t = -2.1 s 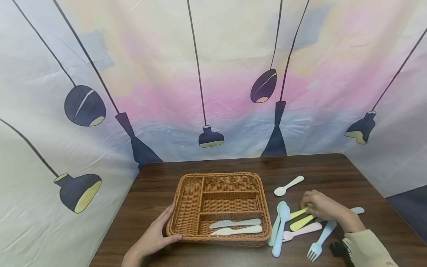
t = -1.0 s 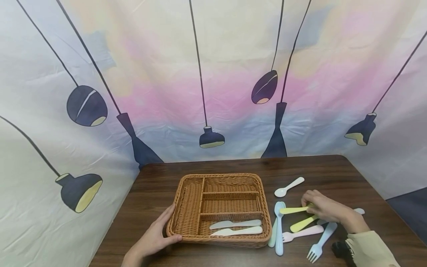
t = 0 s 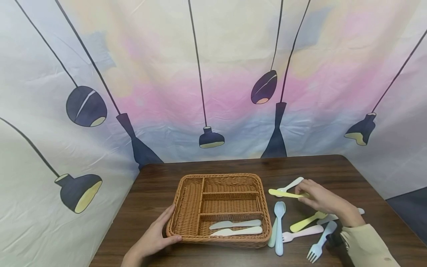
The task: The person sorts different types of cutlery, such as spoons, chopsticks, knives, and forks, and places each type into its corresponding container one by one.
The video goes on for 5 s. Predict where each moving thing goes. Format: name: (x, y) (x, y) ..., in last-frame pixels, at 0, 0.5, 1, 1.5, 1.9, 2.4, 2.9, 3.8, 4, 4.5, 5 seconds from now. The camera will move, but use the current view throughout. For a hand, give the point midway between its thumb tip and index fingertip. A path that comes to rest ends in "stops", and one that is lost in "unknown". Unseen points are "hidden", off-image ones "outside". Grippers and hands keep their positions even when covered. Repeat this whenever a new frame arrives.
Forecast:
yellow plastic spoon: (290, 195) (283, 190) (272, 187) (263, 186) (255, 187) (251, 187) (246, 191) (236, 199) (234, 202) (232, 208) (233, 207)
right hand: (293, 199) (286, 193) (274, 191) (265, 190) (256, 190) (253, 190) (248, 193) (237, 201) (236, 203) (237, 201) (241, 197)

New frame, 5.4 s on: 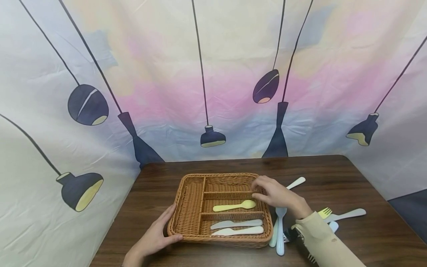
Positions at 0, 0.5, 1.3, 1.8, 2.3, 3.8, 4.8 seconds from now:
right hand: (247, 194) (254, 184) (267, 175) (269, 176) (270, 178) (280, 190) (279, 186)

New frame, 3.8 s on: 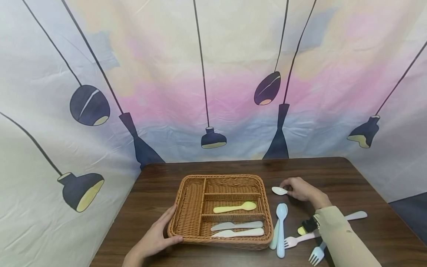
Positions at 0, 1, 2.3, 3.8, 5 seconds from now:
white plastic spoon: (289, 192) (289, 189) (280, 179) (253, 187) (240, 194)
right hand: (280, 192) (279, 188) (269, 177) (240, 186) (228, 194)

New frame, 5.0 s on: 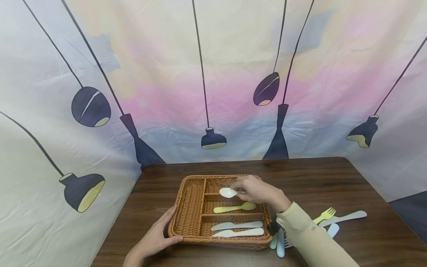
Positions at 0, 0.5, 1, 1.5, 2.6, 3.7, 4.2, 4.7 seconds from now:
white plastic spoon: (240, 194) (232, 201) (233, 209) stops
right hand: (228, 194) (219, 194) (221, 193) (228, 190) (240, 187) (249, 189) (256, 192) (264, 196)

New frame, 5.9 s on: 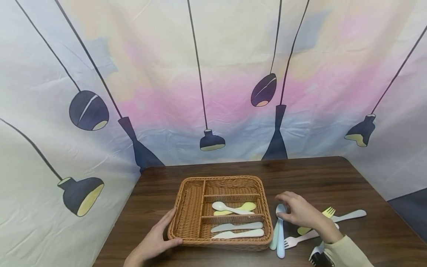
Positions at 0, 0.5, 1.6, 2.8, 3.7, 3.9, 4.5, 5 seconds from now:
light blue plastic spoon: (281, 231) (281, 231) (281, 231) (293, 222) (294, 213) (294, 211) (287, 204) (279, 197)
right hand: (271, 207) (273, 209) (273, 214) (276, 212) (278, 204) (278, 202) (270, 194) (262, 189)

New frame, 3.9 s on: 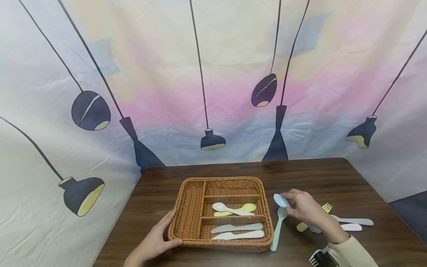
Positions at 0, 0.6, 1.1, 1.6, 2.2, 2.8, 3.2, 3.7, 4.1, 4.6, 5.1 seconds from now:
light blue plastic spoon: (294, 212) (287, 205) (279, 198) (271, 195) (261, 193) (248, 193) (242, 193) (236, 203) (238, 211) stops
right hand: (279, 203) (271, 195) (262, 190) (253, 186) (242, 185) (228, 185) (222, 186) (217, 192) (220, 191) (227, 190) (236, 190)

